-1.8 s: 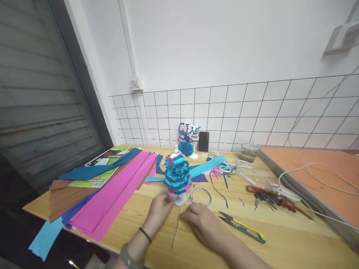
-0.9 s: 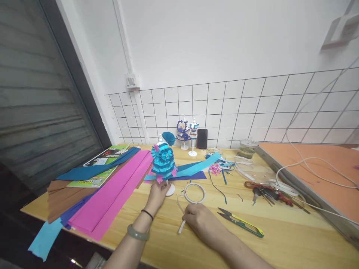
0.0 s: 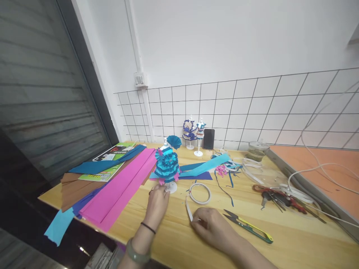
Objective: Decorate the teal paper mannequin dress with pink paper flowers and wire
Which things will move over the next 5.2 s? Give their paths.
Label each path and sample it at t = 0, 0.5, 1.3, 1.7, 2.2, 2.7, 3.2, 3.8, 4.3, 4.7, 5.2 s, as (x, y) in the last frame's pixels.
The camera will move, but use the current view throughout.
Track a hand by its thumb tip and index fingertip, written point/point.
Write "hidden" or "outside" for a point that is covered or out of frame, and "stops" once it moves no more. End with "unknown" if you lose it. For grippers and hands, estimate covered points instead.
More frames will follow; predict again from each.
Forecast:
yellow and green thread snips: (248, 226) (248, 226) (248, 226) (248, 226) (248, 226) (248, 226) (236, 217) (211, 200) (201, 201) stops
strip of white double-sided tape: (189, 211) (190, 208) (190, 222) (186, 219) (184, 220) (185, 222) (186, 222) (186, 222) (186, 224) (185, 227) (185, 228)
left hand: (169, 192)/(171, 190) (196, 206)/(194, 199) (200, 204)/(198, 199) (200, 205)/(198, 202) (196, 205)/(197, 199) (197, 204)/(197, 199) (197, 201)/(196, 194) (198, 199)/(196, 194) (200, 204)/(199, 197) (202, 209)/(202, 203) (202, 210)/(202, 203)
right hand: (197, 221)/(196, 228) (193, 221)/(194, 230) (198, 200)/(198, 204) (201, 197)/(200, 202) (202, 197)/(198, 202) (202, 195)/(196, 193) (239, 219)/(235, 215) (213, 198)/(215, 206) (203, 202)/(205, 207) (204, 202)/(204, 209) (204, 202)/(206, 210)

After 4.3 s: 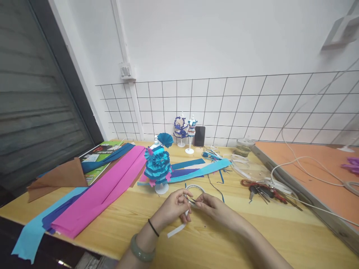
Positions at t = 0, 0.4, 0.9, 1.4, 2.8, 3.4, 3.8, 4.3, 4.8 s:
yellow and green thread snips: (194, 202) (194, 202) (194, 202) (199, 200) (231, 210) stops
strip of white double-sided tape: (179, 228) (178, 231) (178, 232) (176, 230) (193, 207) (193, 207) (190, 202) (188, 197) (186, 234)
left hand: (193, 205)/(192, 197) (195, 210)/(195, 203) (196, 211)/(195, 203) (193, 210)/(192, 192) (193, 202)/(195, 201) (192, 207)/(197, 198) (187, 195)/(189, 189) (182, 188)/(183, 184) (188, 196)/(190, 193)
right hand: (196, 202)/(198, 207) (197, 203)/(197, 210) (197, 203)/(199, 210) (199, 200)/(200, 204) (197, 200)/(195, 203) (198, 199)/(194, 198) (199, 198)/(194, 199) (199, 191)/(196, 187) (200, 192)/(196, 191)

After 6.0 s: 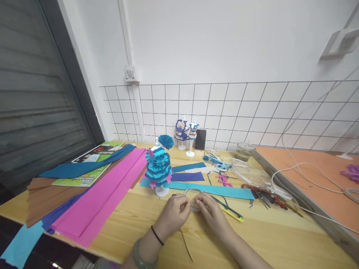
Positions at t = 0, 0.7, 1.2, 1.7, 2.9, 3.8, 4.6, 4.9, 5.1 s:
left hand: (189, 203)/(192, 212) (190, 201)/(193, 208) (191, 198)/(192, 205) (192, 202)/(196, 213) (198, 212)/(200, 204) (190, 198)/(191, 190) (193, 200)/(195, 203) stops
right hand: (198, 199)/(195, 205) (195, 202)/(190, 202) (199, 197)/(193, 188) (196, 201)/(190, 198) (195, 209)/(201, 215) (196, 205)/(194, 209) (199, 202)/(192, 201) stops

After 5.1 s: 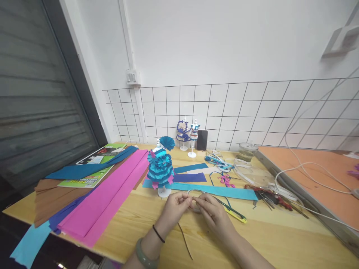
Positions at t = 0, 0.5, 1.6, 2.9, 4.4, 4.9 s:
left hand: (193, 198)/(194, 203) (194, 200)/(196, 211) (136, 154)/(140, 148) (153, 141)/(156, 144) stops
right hand: (200, 206)/(191, 202) (200, 205)/(196, 196) (201, 182)/(207, 180) (152, 187)/(150, 192) (158, 175)/(154, 169) (156, 165)/(154, 159)

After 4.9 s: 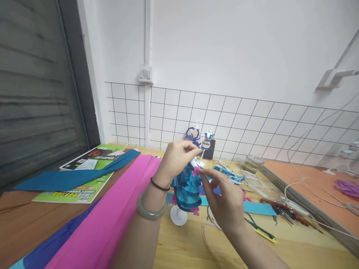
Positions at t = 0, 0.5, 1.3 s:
right hand: (205, 179)/(202, 172) (203, 178)/(203, 171) (211, 181)/(212, 174)

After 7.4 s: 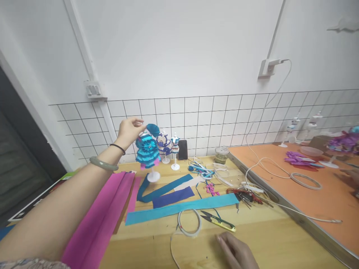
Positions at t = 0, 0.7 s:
teal paper dress on a small white mannequin stand: (148, 151) (197, 179)
left hand: (147, 127)/(144, 123) (196, 143)/(190, 136)
right hand: (216, 234)/(216, 245) (200, 201)/(202, 211)

